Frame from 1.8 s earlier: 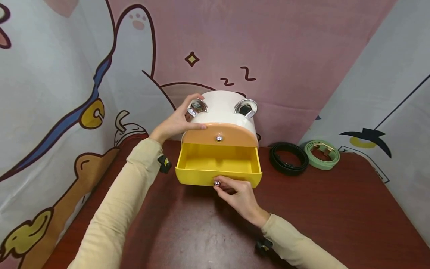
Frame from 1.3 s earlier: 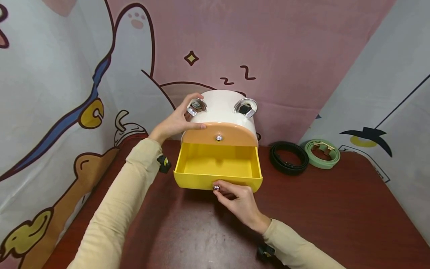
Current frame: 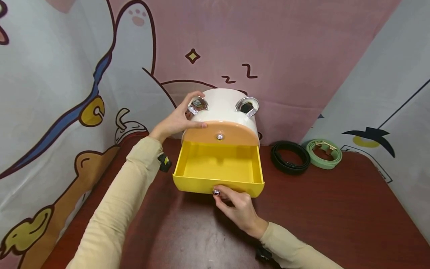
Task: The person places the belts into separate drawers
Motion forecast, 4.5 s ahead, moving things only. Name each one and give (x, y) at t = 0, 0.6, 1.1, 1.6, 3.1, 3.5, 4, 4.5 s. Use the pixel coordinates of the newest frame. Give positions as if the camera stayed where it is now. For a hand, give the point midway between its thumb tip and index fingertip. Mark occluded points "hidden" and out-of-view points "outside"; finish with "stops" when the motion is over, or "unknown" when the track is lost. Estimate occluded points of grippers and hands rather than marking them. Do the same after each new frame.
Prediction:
right hand: (219, 193) (219, 195) (230, 187) (249, 169) (286, 159) (297, 160) (305, 162) (311, 159)

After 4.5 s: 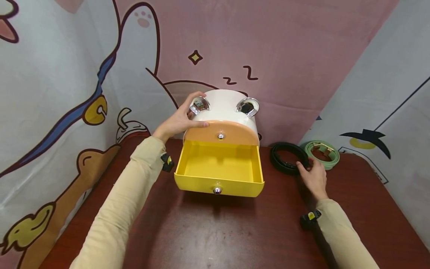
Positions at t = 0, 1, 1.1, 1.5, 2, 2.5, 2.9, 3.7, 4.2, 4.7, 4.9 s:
coiled black belt: (290, 158) (278, 164) (278, 165) (276, 167) (275, 168) (279, 170) (283, 170) (287, 168) (288, 161) (288, 155) (284, 152)
right hand: (310, 160) (298, 159) (297, 160) (294, 159) (293, 160) (298, 162) (304, 161) (308, 154) (311, 147) (310, 140) (307, 137)

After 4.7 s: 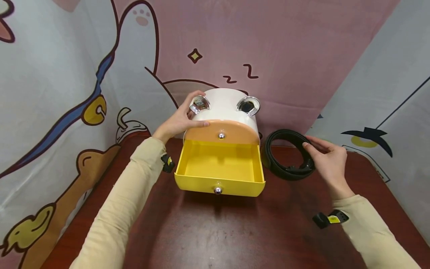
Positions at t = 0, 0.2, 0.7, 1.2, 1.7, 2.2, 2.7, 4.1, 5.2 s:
coiled black belt: (290, 155) (285, 152) (270, 153) (253, 161) (243, 163) (236, 162) (228, 162) (223, 160) (221, 161)
right hand: (311, 140) (308, 136) (291, 135) (269, 141) (259, 145) (252, 144) (246, 147) (244, 146) (238, 161)

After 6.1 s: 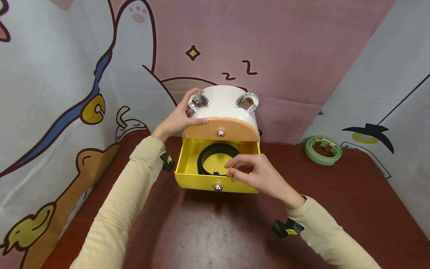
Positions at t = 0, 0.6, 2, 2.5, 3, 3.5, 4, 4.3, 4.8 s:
yellow drawer: (218, 180) (218, 180) (216, 178) (217, 173) (217, 169) (217, 160) (217, 155) (216, 152) (216, 149)
right hand: (233, 172) (224, 187) (220, 190) (220, 185) (221, 180) (220, 170) (221, 165) (222, 163) (222, 160)

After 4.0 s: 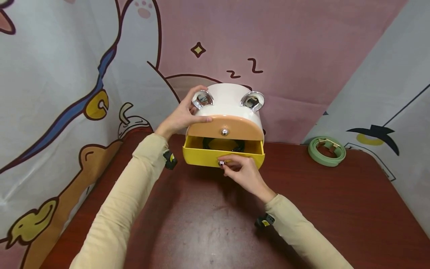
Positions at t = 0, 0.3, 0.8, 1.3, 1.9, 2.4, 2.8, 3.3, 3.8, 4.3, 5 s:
yellow drawer: (221, 154) (221, 151) (221, 148) (218, 145) (217, 144) (217, 144) (217, 144) (223, 144) stops
right hand: (225, 164) (225, 161) (225, 158) (227, 154) (226, 151) (226, 151) (227, 152) (229, 152) (228, 153) (228, 164) (227, 166)

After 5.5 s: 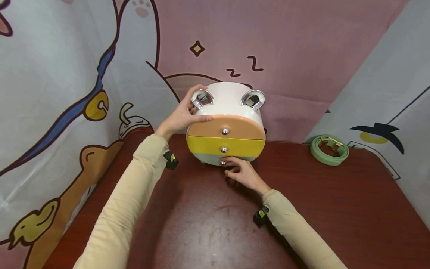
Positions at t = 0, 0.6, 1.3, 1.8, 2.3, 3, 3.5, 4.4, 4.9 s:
pale green drawer: (218, 159) (218, 159) (219, 158) (219, 159) (222, 162) (223, 167) (222, 171) (222, 177) (222, 180)
right hand: (227, 167) (229, 167) (226, 167) (226, 168) (226, 173) (225, 182) (224, 190) (224, 202) (226, 209)

